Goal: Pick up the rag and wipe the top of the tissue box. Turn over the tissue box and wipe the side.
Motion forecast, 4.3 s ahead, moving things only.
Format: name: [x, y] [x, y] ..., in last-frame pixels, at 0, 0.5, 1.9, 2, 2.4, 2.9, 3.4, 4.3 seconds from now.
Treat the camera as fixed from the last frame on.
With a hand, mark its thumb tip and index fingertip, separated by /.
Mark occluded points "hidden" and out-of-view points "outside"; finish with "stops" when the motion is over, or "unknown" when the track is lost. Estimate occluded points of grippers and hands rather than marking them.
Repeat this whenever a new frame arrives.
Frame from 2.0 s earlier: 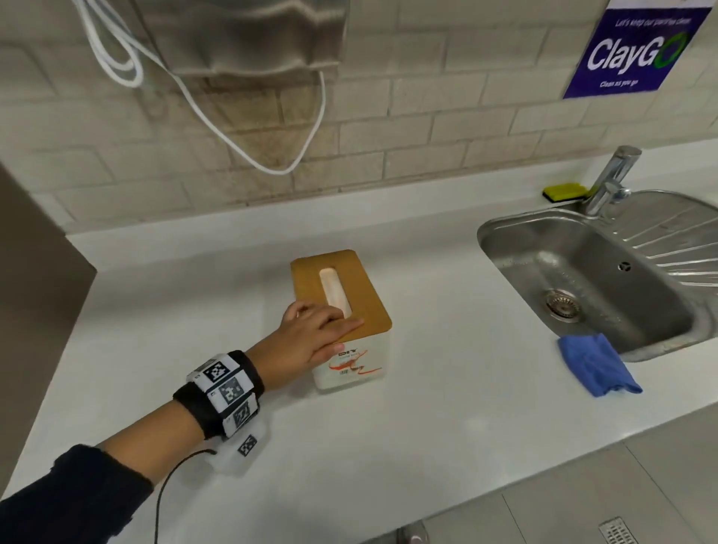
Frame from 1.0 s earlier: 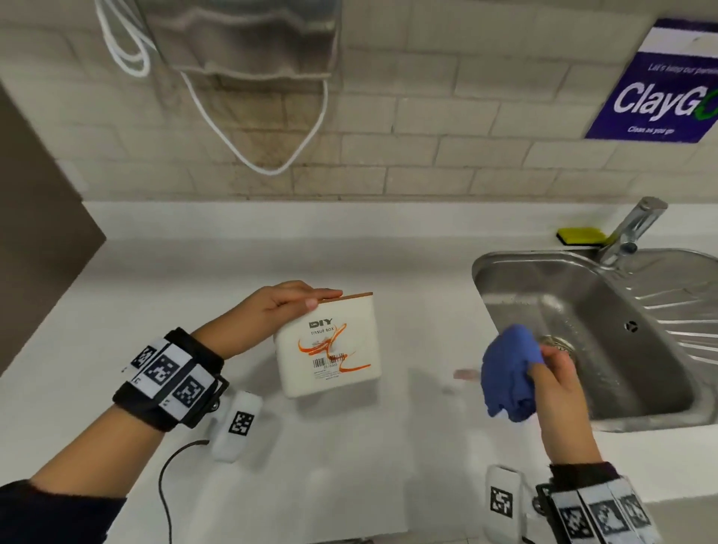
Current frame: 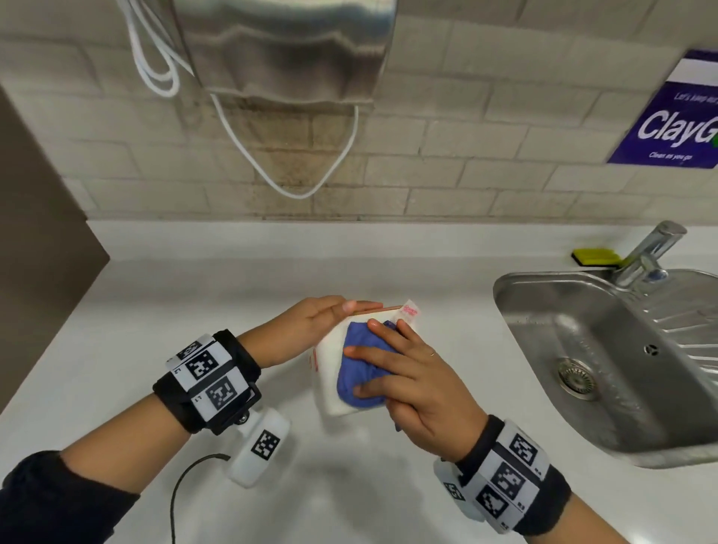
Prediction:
white tissue box with wooden lid: [355, 359] [359, 363] [341, 371] [340, 372] [327, 401] [313, 397] [315, 386] [327, 393]
blue rag: [366, 362] [359, 370] [444, 409] [437, 409] [403, 366] [341, 371] [293, 420] [332, 436]
left hand: [358, 300]/[383, 304] [359, 305]/[381, 312] [351, 466]/[344, 381] [367, 452]/[348, 386] [277, 397]/[298, 370] [264, 401]/[284, 369] [257, 398]/[279, 365] [269, 403]/[290, 371]
right hand: [388, 384]/[353, 385] [355, 401]/[340, 384] [466, 380]/[444, 396] [455, 380]/[437, 395] [415, 357]/[404, 338] [349, 366]/[335, 341] [297, 457]/[269, 445] [347, 464]/[328, 471]

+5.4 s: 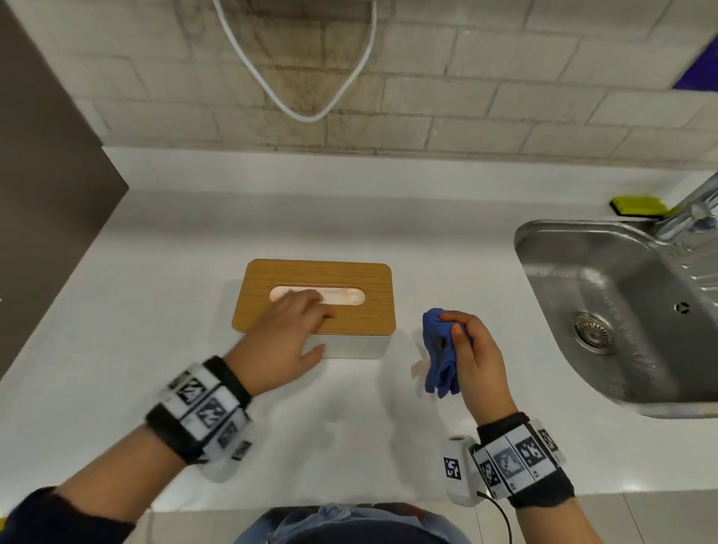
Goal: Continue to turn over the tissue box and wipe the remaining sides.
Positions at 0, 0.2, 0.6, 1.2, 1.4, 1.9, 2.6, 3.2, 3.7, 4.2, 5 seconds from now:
white tissue box with wooden lid: [316, 305] [314, 305] [309, 295] [241, 279] [246, 284] [250, 280] [258, 283] [269, 298] [232, 319] [267, 325] [294, 301]
blue rag: [440, 351] [448, 358] [437, 305] [278, 290] [307, 270] [299, 310] [312, 302] [355, 341] [399, 337] [390, 335] [303, 340]
left hand: [326, 346]/[332, 314] [398, 342]/[376, 297] [354, 311]/[353, 268] [234, 270]/[254, 245] [229, 266]/[251, 243] [220, 262]/[245, 242] [231, 265]/[253, 244] [281, 309]/[294, 272] [314, 352]/[272, 292] [277, 358]/[268, 303] [282, 352]/[283, 296]
right hand: [454, 322]/[440, 317] [462, 330]/[448, 326] [442, 295]/[438, 282] [285, 309]/[258, 286] [322, 272]/[303, 259] [312, 321]/[288, 326] [316, 325]/[300, 308] [370, 330]/[344, 328] [423, 314]/[408, 302] [407, 311]/[396, 302] [309, 349]/[290, 326]

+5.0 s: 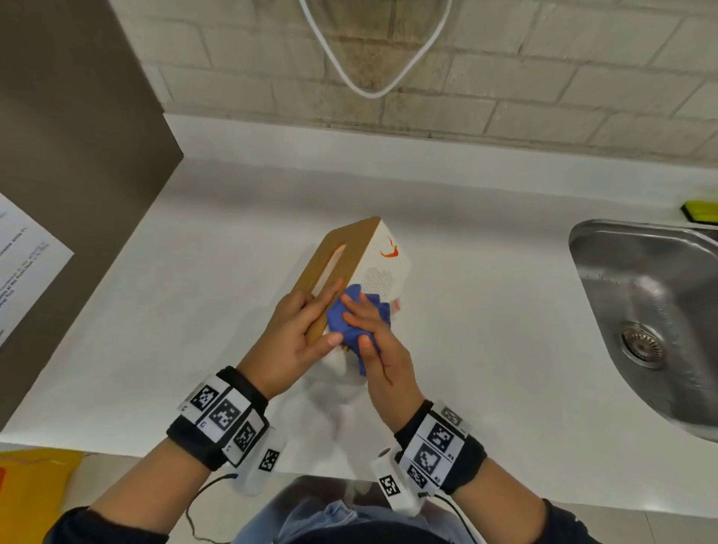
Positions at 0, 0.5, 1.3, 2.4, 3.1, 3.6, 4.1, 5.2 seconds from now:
white tissue box with wooden lid: [350, 280] [348, 286] [334, 301] [326, 297] [335, 298] [321, 291] [319, 287] [310, 289]
blue rag: [357, 320] [396, 377] [379, 245] [368, 267] [394, 326] [356, 305] [332, 332] [443, 340]
left hand: [337, 329]/[338, 274] [330, 328]/[324, 268] [314, 328]/[323, 276] [298, 316]/[317, 271] [304, 322]/[321, 275] [293, 311]/[306, 265] [287, 309]/[302, 266] [268, 334]/[305, 301]
right hand: [363, 329]/[344, 305] [411, 336]/[387, 340] [376, 254]/[368, 233] [371, 268]/[366, 249] [400, 319]/[386, 310] [362, 297]/[361, 283] [342, 328]/[326, 318] [446, 317]/[445, 309]

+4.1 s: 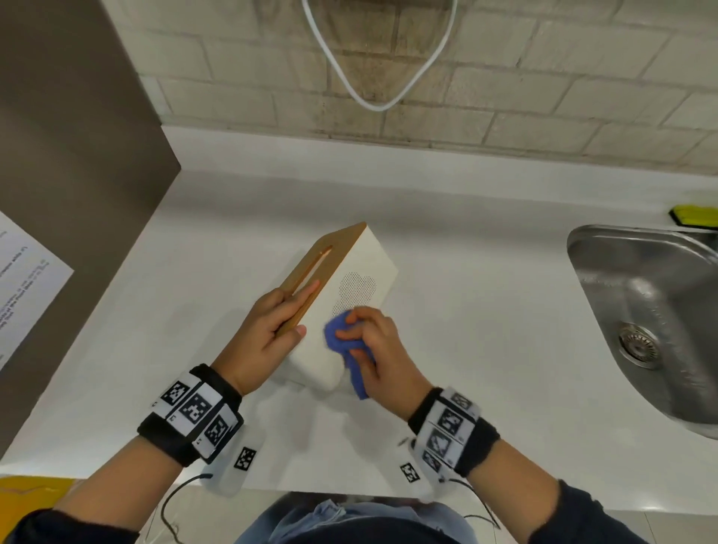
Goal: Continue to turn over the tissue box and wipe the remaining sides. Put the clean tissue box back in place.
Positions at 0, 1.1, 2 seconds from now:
white tissue box with wooden lid: [334, 301] [323, 303] [387, 305]
blue rag: [348, 345] [458, 350] [472, 349]
left hand: [303, 324]/[317, 280] [283, 350]/[318, 315] [369, 295]/[381, 242]
right hand: [358, 342]/[342, 331] [460, 326]/[459, 319] [471, 327]/[471, 322]

